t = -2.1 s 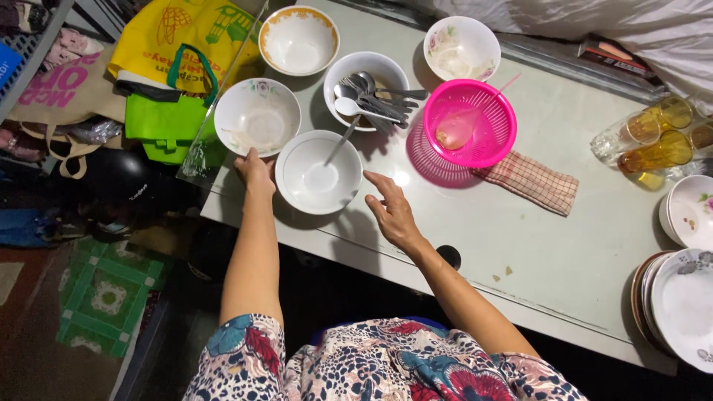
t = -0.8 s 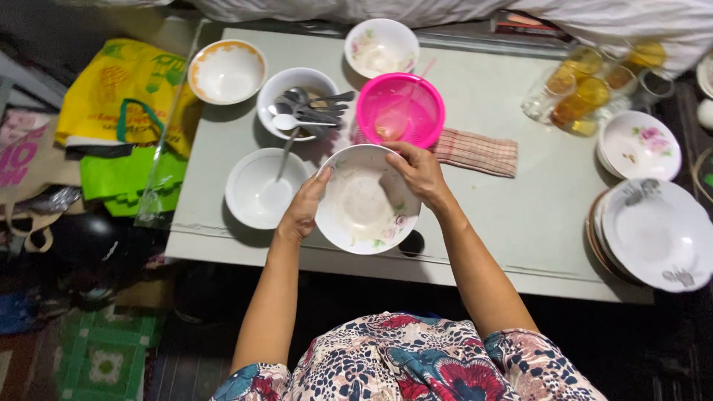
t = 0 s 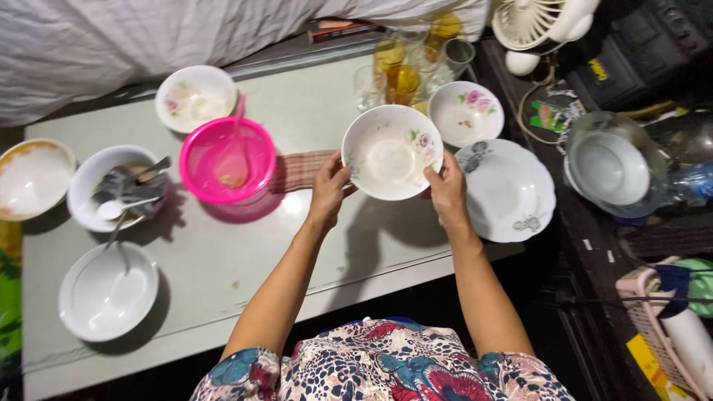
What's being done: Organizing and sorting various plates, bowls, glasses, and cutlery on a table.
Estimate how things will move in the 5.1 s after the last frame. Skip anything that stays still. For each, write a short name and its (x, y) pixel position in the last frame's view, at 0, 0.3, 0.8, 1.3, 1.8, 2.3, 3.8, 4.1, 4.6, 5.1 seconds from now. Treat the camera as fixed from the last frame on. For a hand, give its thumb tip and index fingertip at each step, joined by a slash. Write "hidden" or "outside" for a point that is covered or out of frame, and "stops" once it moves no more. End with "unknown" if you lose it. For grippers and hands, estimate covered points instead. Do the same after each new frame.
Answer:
white bowl with pink flowers: (392, 153) (441, 126) (450, 116) (461, 111) (461, 111) (461, 111) (461, 111) (461, 111) (461, 111) hidden
white bowl with pink flowers: (196, 99) (196, 99) (196, 99) (196, 99) (196, 99) (196, 99) (273, 156) (321, 151) (426, 141) (439, 130)
left hand: (348, 168)/(347, 150) (405, 141)/(403, 124) (419, 133)/(418, 117) (403, 123)/(392, 97) (213, 141)/(188, 119) (148, 134)/(148, 129) (217, 139)/(219, 121) (274, 147)/(289, 140) (372, 137)/(377, 131) (402, 131)/(405, 129)
right hand: (425, 169)/(431, 149) (468, 149)/(478, 127) (473, 131)/(480, 122) (455, 123)/(471, 97) (301, 134)/(296, 109) (229, 112)/(223, 88) (298, 119)/(292, 88) (373, 137)/(386, 112) (455, 160)/(467, 137) (464, 154)/(469, 143)

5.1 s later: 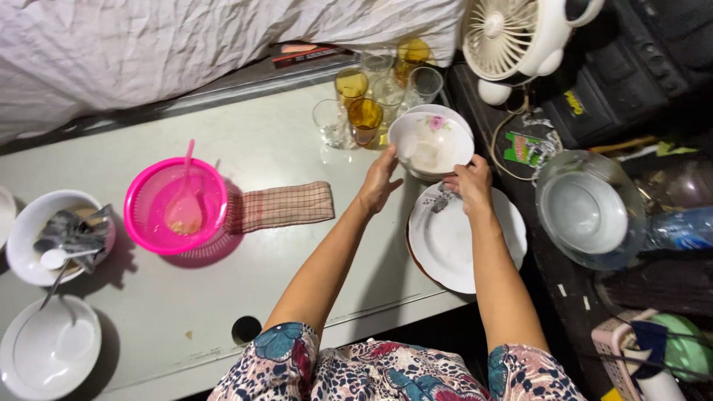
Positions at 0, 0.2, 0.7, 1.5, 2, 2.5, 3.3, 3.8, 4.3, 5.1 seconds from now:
white bowl with pink flowers: (430, 143) (444, 126) stops
plain white bowl: (50, 346) (50, 346) (50, 346) (104, 322) (176, 300) (261, 252) (339, 270) (321, 244) (320, 278) (293, 242)
left hand: (391, 146)/(395, 143) (372, 146)/(378, 140) (221, 201)/(224, 188) (61, 347)/(58, 343) (150, 298)/(156, 314) (245, 263)/(235, 242) (299, 238)/(313, 234) (279, 247)/(299, 229) (231, 242)/(268, 224) (255, 244)/(272, 228)
right hand: (456, 167)/(461, 155) (449, 164)/(465, 150) (314, 190)/(313, 172) (162, 304)/(161, 280) (220, 270)/(212, 242) (304, 251)/(306, 229) (380, 226)/(365, 229) (369, 250)/(352, 233) (374, 243)/(360, 234) (352, 262)/(353, 233)

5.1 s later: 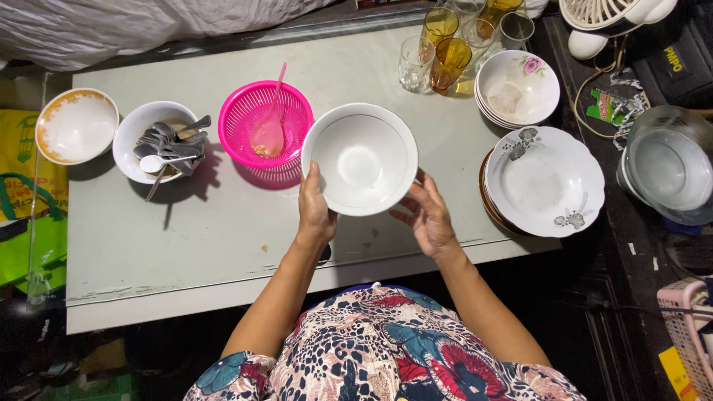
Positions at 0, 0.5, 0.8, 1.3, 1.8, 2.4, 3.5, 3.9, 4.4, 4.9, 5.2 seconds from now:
plain white bowl: (359, 158) (375, 175) (367, 203) (367, 172) (386, 187) (478, 169) (515, 169) (517, 167) (539, 163) stops
left hand: (314, 163)/(329, 154) (311, 165)/(333, 156) (317, 158)/(340, 158) (312, 166)/(328, 154) (335, 160)/(344, 151) (439, 167)/(440, 147) (476, 166)/(476, 140) (478, 167)/(479, 136) (405, 158)/(399, 131) (313, 167)/(299, 145) (265, 173)/(247, 157)
right hand: (411, 189)/(409, 168) (419, 179)/(403, 174) (418, 181)/(396, 181) (406, 186)/(409, 166) (420, 193)/(413, 185) (527, 192)/(544, 169) (564, 190)/(575, 177) (563, 189)/(578, 174) (469, 170)/(495, 143) (395, 165)/(408, 133) (356, 163)/(365, 135)

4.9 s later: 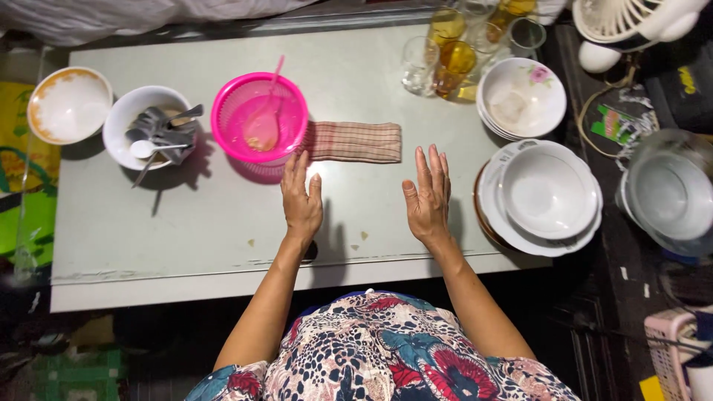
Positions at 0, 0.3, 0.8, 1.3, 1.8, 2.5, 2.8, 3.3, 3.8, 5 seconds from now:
white bowl with orange rim: (70, 105) (70, 105) (70, 105) (70, 105) (103, 125) (120, 102) (197, 118) (344, 164) (484, 165) (553, 182)
left hand: (318, 175)/(305, 151) (267, 176)/(250, 158) (193, 180)/(175, 166) (105, 169)/(87, 162) (120, 155)/(111, 169) (135, 151)/(115, 140) (156, 134)/(149, 110) (302, 142)/(323, 139) (429, 158)/(434, 145) (495, 182)/(495, 158)
right hand: (404, 183)/(419, 150) (362, 175)/(374, 146) (287, 164)/(291, 134) (198, 141)/(191, 113) (151, 148)/(139, 122) (173, 116)/(180, 106) (253, 114)/(254, 101) (399, 147)/(393, 138) (503, 198)/(515, 173) (564, 217)/(584, 204)

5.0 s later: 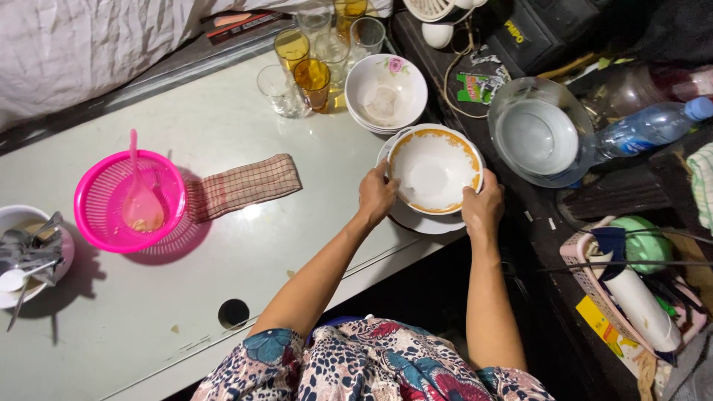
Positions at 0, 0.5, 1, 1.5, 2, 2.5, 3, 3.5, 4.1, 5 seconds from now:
pink colander with rice paddle: (130, 202) (130, 202) (130, 202) (153, 198) (204, 181) (338, 120) (378, 87) (370, 93) (383, 87) (383, 87)
left hand: (397, 180)/(389, 158) (365, 180)/(361, 154) (166, 230)/(126, 226) (150, 238)/(132, 232) (165, 213)/(158, 199) (290, 148)/(285, 129) (335, 105)/(329, 89) (334, 110)/(323, 99) (217, 182)/(206, 167) (25, 314)/outside
right hand: (466, 188)/(477, 170) (465, 182)/(481, 161) (286, 185)/(281, 169) (206, 199)/(215, 182) (263, 188)/(264, 164) (384, 138)/(389, 114) (412, 109)/(420, 85) (400, 113)/(417, 94) (298, 149)/(301, 120) (111, 235)/(117, 215)

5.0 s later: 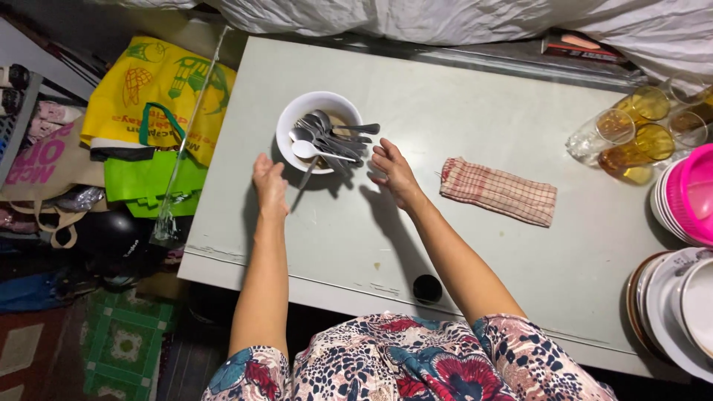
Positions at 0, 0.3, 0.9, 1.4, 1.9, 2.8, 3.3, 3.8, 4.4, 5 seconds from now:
white bowl of cutlery: (320, 133) (327, 137) (447, 196) (533, 253) (526, 252) stops
metal spoon: hidden hidden (552, 262) (552, 262) (552, 262) (567, 269) (554, 266) (547, 276) (578, 297) (693, 355)
left hand: (277, 163)/(260, 152) (308, 168)/(297, 148) (400, 213)/(397, 180) (472, 251)/(479, 220) (465, 241)/(468, 209) (521, 230)/(529, 219) (504, 216)/(526, 223) (519, 242)/(525, 221) (568, 241)/(568, 228) (703, 290)/(706, 278)
right hand: (375, 156)/(380, 141) (374, 152)/(375, 135) (486, 219)/(487, 213) (571, 287)/(566, 276) (569, 284)/(573, 274) (632, 317)/(617, 301) (615, 314)/(593, 295) (584, 317)/(589, 294) (596, 347)/(611, 319) outside

